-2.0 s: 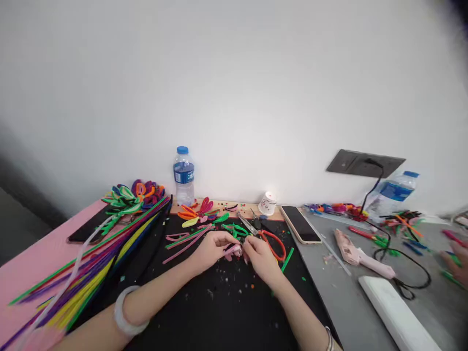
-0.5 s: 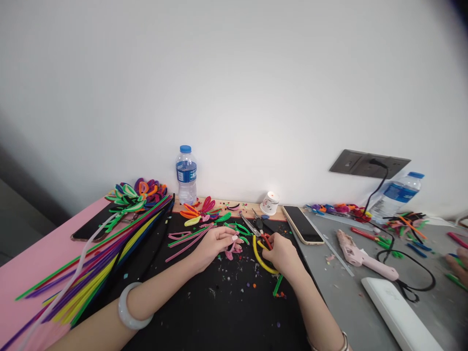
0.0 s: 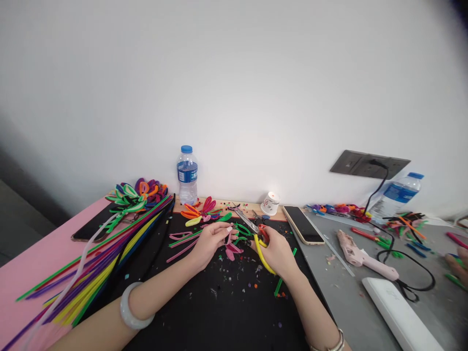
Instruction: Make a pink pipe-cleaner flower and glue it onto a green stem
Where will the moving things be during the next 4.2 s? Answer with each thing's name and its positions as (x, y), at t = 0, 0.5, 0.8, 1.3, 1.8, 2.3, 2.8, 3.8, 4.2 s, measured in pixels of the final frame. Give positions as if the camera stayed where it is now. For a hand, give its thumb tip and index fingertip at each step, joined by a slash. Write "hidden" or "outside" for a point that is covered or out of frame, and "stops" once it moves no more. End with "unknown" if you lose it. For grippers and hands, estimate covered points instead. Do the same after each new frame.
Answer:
red and yellow handled scissors: (257, 236) (252, 241) (252, 241) (252, 241) (252, 243) (259, 238) (273, 241) stops
small pink pipe-cleaner petal: (230, 237) (227, 233) (227, 234) (227, 234) (227, 235) (231, 234) (233, 233) (243, 246) (241, 246)
left hand: (232, 228)/(233, 227) (229, 225)/(228, 225) (230, 225)/(230, 225) (230, 226)/(230, 226) (230, 228)/(229, 228) (231, 227)/(231, 225) (233, 229)/(234, 224) (244, 248)/(242, 250) (244, 247)/(236, 256)
right hand: (254, 243)/(260, 241) (248, 245)/(257, 243) (247, 246)/(256, 244) (247, 247)/(256, 245) (253, 248)/(257, 248) (262, 243)/(267, 244) (250, 241)/(248, 237) (251, 239)/(246, 237) (247, 240)/(249, 253)

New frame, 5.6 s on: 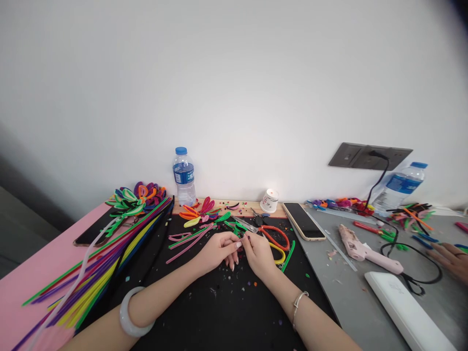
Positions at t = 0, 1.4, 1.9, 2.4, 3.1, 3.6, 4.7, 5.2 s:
long pink pipe cleaner: (185, 251) hidden (201, 231) (210, 235) (223, 243) (227, 250) (234, 246) (240, 249)
small pink pipe-cleaner petal: (240, 243) (207, 218) hidden hidden hidden hidden hidden hidden
left hand: (242, 242)/(241, 248) (203, 216)/(209, 222) (202, 234)/(204, 233) unknown
right hand: (244, 235)/(246, 249) (260, 231)/(255, 240) (243, 243)/(246, 255) (243, 242)/(247, 256) (233, 260)/(233, 271) (234, 256)/(247, 270) (238, 241)/(237, 251) (235, 246)/(236, 251)

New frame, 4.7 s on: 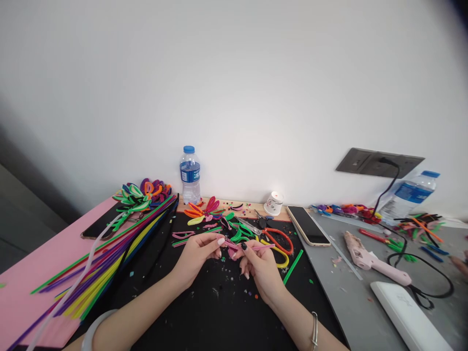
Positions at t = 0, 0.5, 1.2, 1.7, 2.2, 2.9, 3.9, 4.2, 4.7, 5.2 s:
long pink pipe cleaner: (238, 248) (244, 251) (248, 253) (241, 259) (245, 247) (243, 247) (243, 254) (245, 246) (242, 250) (245, 253)
left hand: (224, 239)/(226, 241) (225, 240)/(225, 250) (234, 263)/(227, 274) (240, 302)/(228, 308) (231, 255)/(230, 250) (225, 241)/(225, 242) (237, 278)/(229, 287) (232, 251)/(230, 249) (230, 249)/(225, 259) (240, 273)/(234, 280)
right hand: (243, 243)/(241, 253) (240, 248)/(240, 252) (248, 241)/(245, 255) (237, 254)/(235, 274) (250, 239)/(245, 247) (245, 242)/(240, 247) (243, 247)/(249, 270) (252, 239)/(248, 253) (249, 242)/(245, 262) (245, 248)/(252, 269)

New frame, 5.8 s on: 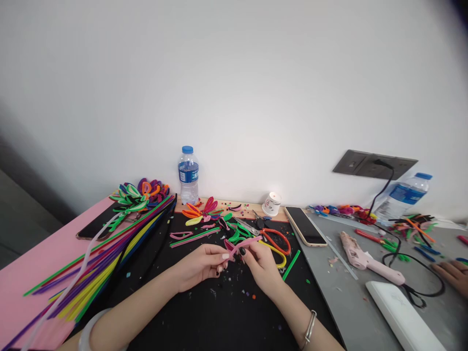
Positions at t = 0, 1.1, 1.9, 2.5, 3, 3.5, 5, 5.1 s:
red and yellow handled scissors: (268, 241) (265, 217) (269, 221) stops
long pink pipe cleaner: (238, 247) (235, 239) (222, 225) (224, 222) (226, 224) (236, 234) (236, 243) (235, 244)
green pipe-cleaner leaves: (237, 232) (237, 232) (235, 230) (218, 216) (222, 219) stops
left hand: (230, 255)/(230, 260) (220, 236)/(220, 235) (210, 227)/(211, 224) (210, 226)/(210, 222) (212, 229)/(212, 225) (225, 241)/(226, 239) (223, 244)/(225, 238) (224, 246)/(226, 245)
right hand: (242, 248)/(239, 257) (275, 222)/(268, 216) (234, 253)/(236, 219) (218, 223)/(218, 210) (227, 235)/(228, 235) (237, 232)/(237, 232) (236, 241)/(239, 248) (234, 244)/(237, 250)

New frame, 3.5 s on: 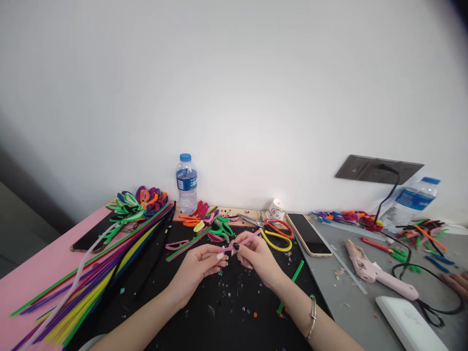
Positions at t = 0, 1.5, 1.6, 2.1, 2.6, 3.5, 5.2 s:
long pink pipe cleaner: (235, 246) (235, 255) (234, 257) (233, 260) (234, 259) (231, 246) (233, 248)
left hand: (223, 253)/(225, 251) (221, 257)/(224, 250) (222, 259)/(225, 257) (224, 268)/(222, 275) (223, 264)/(215, 272) (217, 246)/(217, 247) (221, 252)/(221, 249)
right hand: (236, 245)/(236, 244) (235, 253)/(238, 260) (233, 256)/(236, 263) (233, 258)/(234, 266) (233, 258)/(235, 267) (274, 259)/(267, 254) unknown

